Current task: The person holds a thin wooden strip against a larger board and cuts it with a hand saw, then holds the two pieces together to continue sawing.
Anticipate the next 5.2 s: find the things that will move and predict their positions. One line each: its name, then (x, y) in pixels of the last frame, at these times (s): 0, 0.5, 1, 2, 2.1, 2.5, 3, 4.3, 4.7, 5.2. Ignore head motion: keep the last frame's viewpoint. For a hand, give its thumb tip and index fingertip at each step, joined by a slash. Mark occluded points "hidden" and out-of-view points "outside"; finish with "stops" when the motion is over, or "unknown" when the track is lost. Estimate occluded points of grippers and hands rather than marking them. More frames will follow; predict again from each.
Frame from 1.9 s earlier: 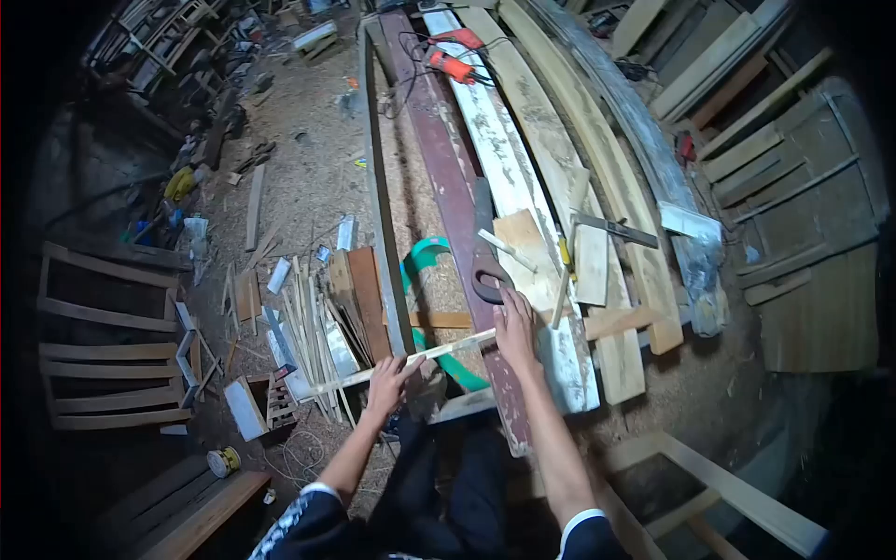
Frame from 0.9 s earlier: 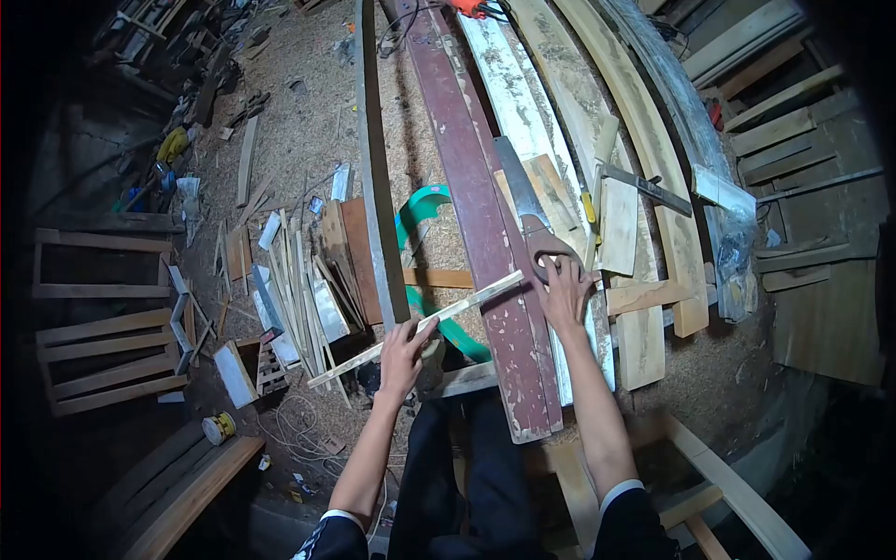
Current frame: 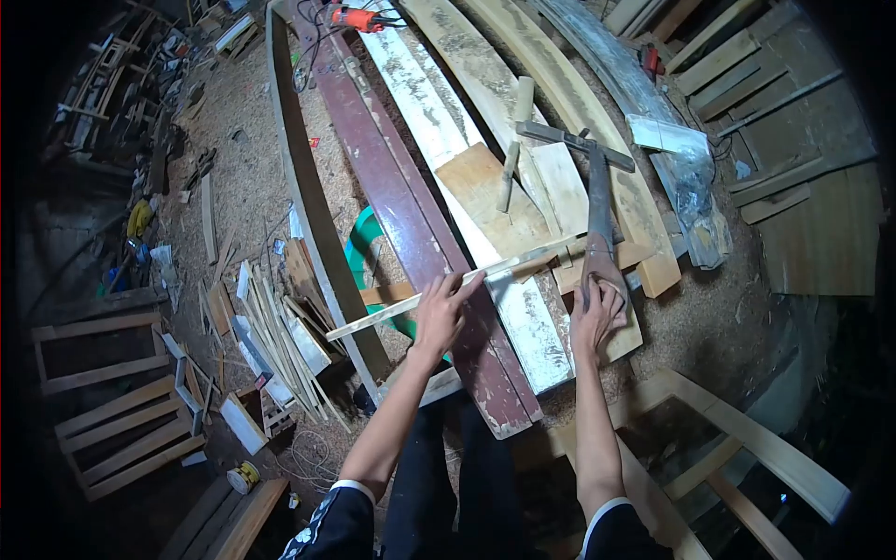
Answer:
thin wooden strip: (456, 284) (525, 235) (518, 228) (518, 228) (518, 228) (518, 228) (518, 228) (518, 228) (518, 228) (503, 224)
hand saw: (599, 231) (618, 253) stops
long maroon painted beam: (385, 182) (385, 182) (389, 191) (371, 220) (371, 220) (363, 221) (356, 219) (350, 231) (342, 222) (348, 205)
left hand: (457, 309)/(481, 272) (539, 263)/(565, 245) (480, 319)/(467, 288) (442, 341)/(436, 312) stops
right hand: (576, 289)/(588, 280) (598, 309)/(613, 296) (487, 366)/(497, 340) (437, 384)/(454, 360) (437, 385)/(454, 359) (438, 386)/(453, 360) (433, 388)/(447, 362) (427, 381)/(435, 356) (473, 357)/(487, 334) (585, 269)/(590, 248)

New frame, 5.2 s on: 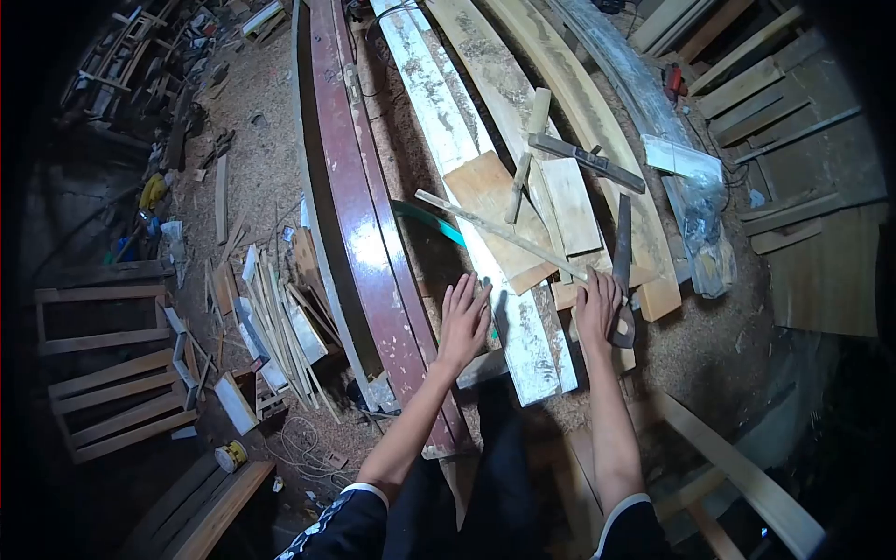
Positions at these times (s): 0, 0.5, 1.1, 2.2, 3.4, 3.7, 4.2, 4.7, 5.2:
thin wooden strip: (507, 235) (416, 298) (404, 312) (396, 276) (416, 275) (397, 280) (357, 245) (352, 217) (366, 191)
hand saw: (622, 266) (622, 266) (622, 266) (622, 266) (587, 276) (482, 273) (442, 209) (429, 182) (443, 177)
small rectangular plywood piece: (504, 220) (504, 220) (502, 210) (496, 168) stops
left hand: (488, 310)/(489, 285) (425, 317)/(431, 291) (421, 328)/(432, 306) (429, 287)/(432, 258) (484, 310)/(483, 278) (413, 295)/(422, 265) (398, 260)/(402, 240) (372, 240)/(377, 211) (395, 209)/(404, 181)
right hand: (584, 288)/(591, 267) (483, 299)/(471, 283) (501, 269)/(507, 247) (469, 283)/(464, 257) (571, 334)/(593, 310) (480, 325)/(492, 295) (448, 257)/(450, 221) (433, 220)/(441, 195) (442, 216)/(452, 195)

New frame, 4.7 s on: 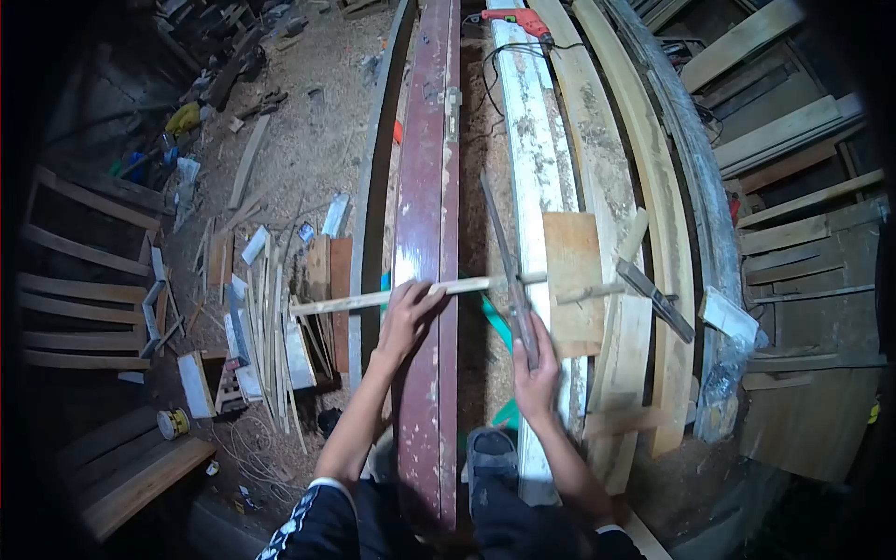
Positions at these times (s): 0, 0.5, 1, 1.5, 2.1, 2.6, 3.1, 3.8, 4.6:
thin wooden strip: (419, 293) (443, 266) stops
left hand: (426, 318)/(446, 292) (462, 292)/(485, 267) (461, 285)/(486, 255) (464, 290)/(490, 259) (489, 270)/(491, 242) stops
right hand: (519, 342)/(534, 314) (522, 333)/(537, 310) (511, 324)/(531, 296) (505, 321)/(521, 297) (512, 320)/(526, 296) (512, 335)/(525, 311) (512, 339)/(528, 312) (511, 314)/(520, 286) (512, 334)/(520, 307)

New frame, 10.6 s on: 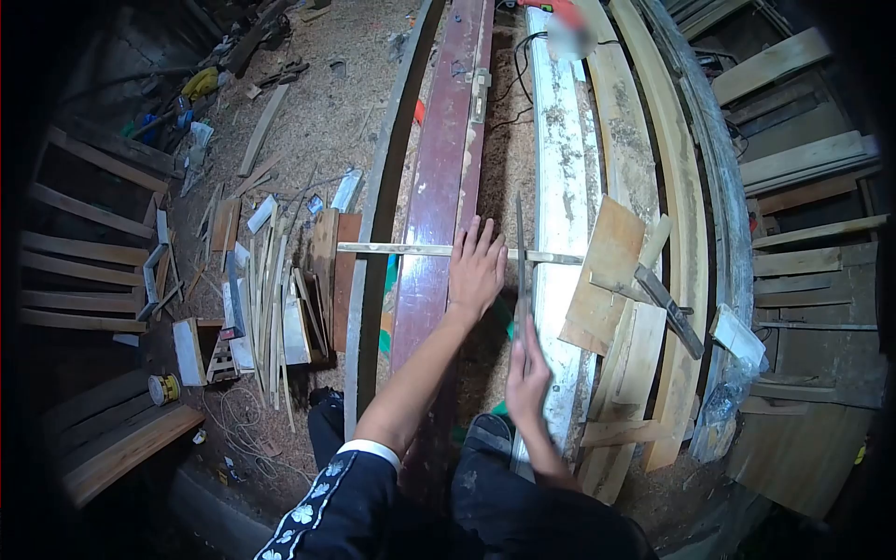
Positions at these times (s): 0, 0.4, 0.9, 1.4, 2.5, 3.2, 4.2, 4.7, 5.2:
hand saw: (522, 283) (523, 294) (523, 276) (524, 268) (525, 278) (525, 282) (523, 289) (524, 262) (523, 277)
right hand: (518, 341)/(529, 317) (521, 353)/(530, 327) (521, 333)/(529, 310) (524, 322)/(533, 299) (522, 332)/(532, 307) (524, 338)/(531, 308) (523, 342)/(529, 317) (526, 313)/(531, 291) (522, 333)/(528, 309)

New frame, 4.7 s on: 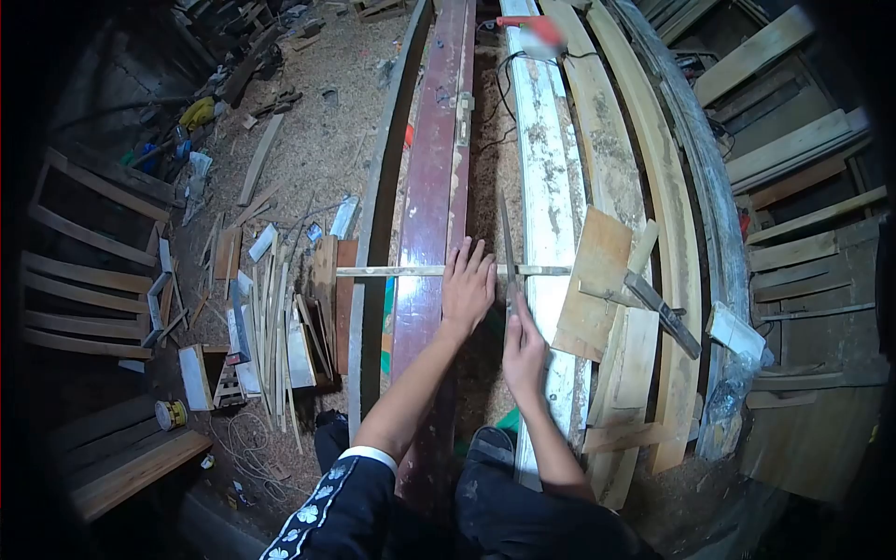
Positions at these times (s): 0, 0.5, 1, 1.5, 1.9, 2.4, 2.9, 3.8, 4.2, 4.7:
hand saw: (511, 276) (511, 291) (512, 286) (512, 290) (511, 267) (512, 284) (510, 300) (513, 305) (513, 279) (512, 296)
right hand: (516, 324)/(520, 303) (513, 344)/(519, 321) (519, 341)/(523, 320) (517, 344)/(523, 320) (520, 310)/(522, 290) (515, 331)/(521, 308) (510, 348)/(516, 322) (519, 358)/(523, 332) (520, 324)/(528, 301) (518, 344)/(521, 320)

